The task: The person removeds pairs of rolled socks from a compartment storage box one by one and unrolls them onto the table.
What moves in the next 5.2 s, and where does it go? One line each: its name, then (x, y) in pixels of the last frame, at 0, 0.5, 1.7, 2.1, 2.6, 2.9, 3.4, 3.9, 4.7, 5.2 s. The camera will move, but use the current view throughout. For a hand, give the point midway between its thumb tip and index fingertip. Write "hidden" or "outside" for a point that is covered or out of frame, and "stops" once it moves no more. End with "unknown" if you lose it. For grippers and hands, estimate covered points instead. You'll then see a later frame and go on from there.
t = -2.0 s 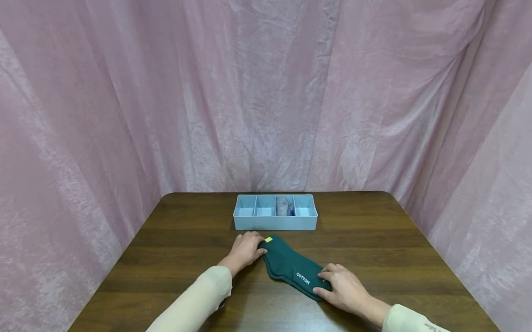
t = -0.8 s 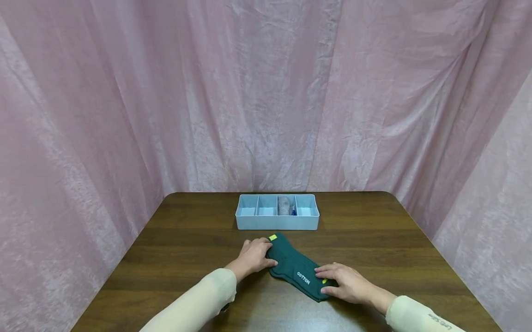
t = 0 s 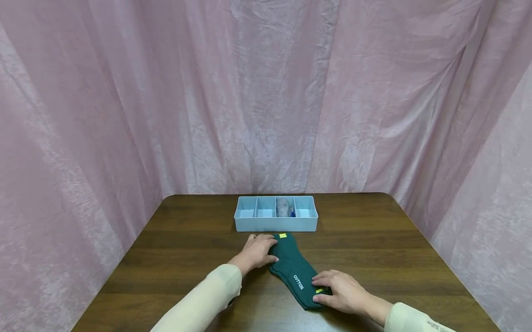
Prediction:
dark green sock with yellow marks: (295, 270) (296, 270) (301, 273) (302, 273) (305, 273) (308, 275) (316, 275) (319, 275) stops
left hand: (275, 250) (277, 255) (284, 256) (287, 256) (289, 256) (293, 255) (300, 255) unknown
right hand: (309, 289) (307, 289) (306, 300) (306, 299) (308, 301) (310, 301) (318, 301) (322, 303) (319, 275) (330, 250)

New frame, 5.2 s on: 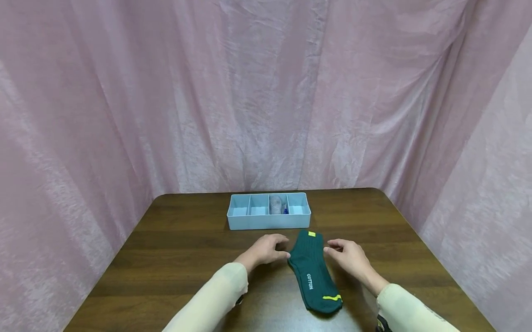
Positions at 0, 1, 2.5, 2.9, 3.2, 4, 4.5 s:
left hand: (287, 247) (288, 257) stops
right hand: (323, 246) (322, 254) (321, 258) (321, 257) (321, 260) (325, 261) (327, 261)

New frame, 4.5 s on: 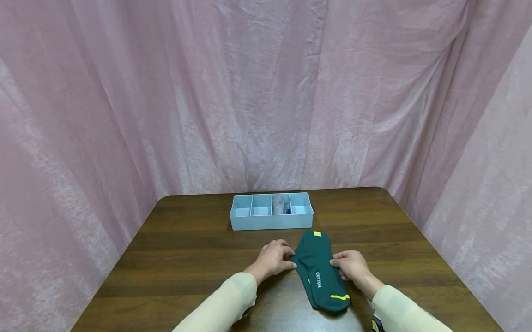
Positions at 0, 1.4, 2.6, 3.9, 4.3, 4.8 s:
dark green sock with yellow marks: (321, 271) (329, 268) (346, 272) stops
dark green sock with yellow marks: (303, 269) (306, 272) (314, 273) stops
right hand: (330, 261) (338, 261) (356, 274) (347, 250) (344, 255) (342, 257)

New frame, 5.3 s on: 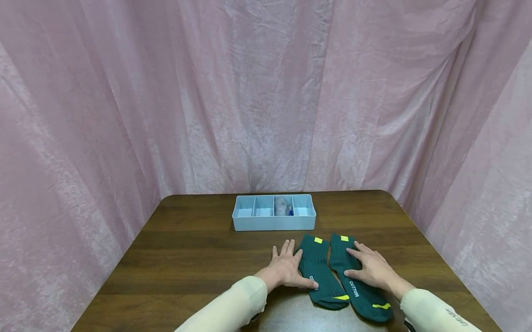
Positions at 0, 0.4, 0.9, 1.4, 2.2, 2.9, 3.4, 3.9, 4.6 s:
dark green sock with yellow marks: (351, 276) (350, 276) (346, 266) (349, 263) (351, 275) (353, 272) (350, 271) (352, 271) (358, 274)
right hand: (342, 261) (342, 264) (331, 272) (332, 283) (345, 279) (341, 268) (339, 266) (341, 267) (358, 244)

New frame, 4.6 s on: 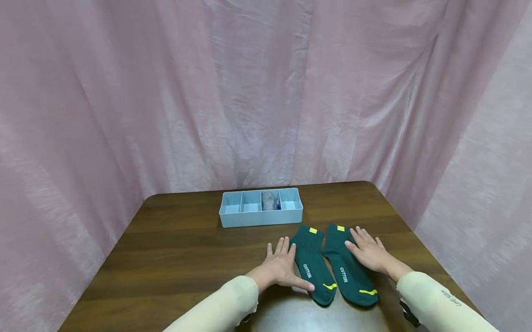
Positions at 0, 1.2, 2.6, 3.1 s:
left hand: (302, 263) (277, 251) (231, 210) (224, 205)
right hand: (344, 236) (353, 222) (319, 207) (304, 197)

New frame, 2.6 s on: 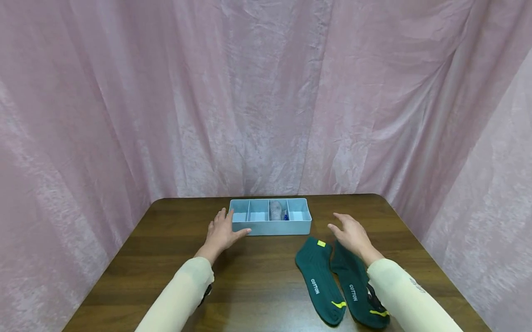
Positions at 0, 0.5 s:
right hand: (329, 218) (313, 207)

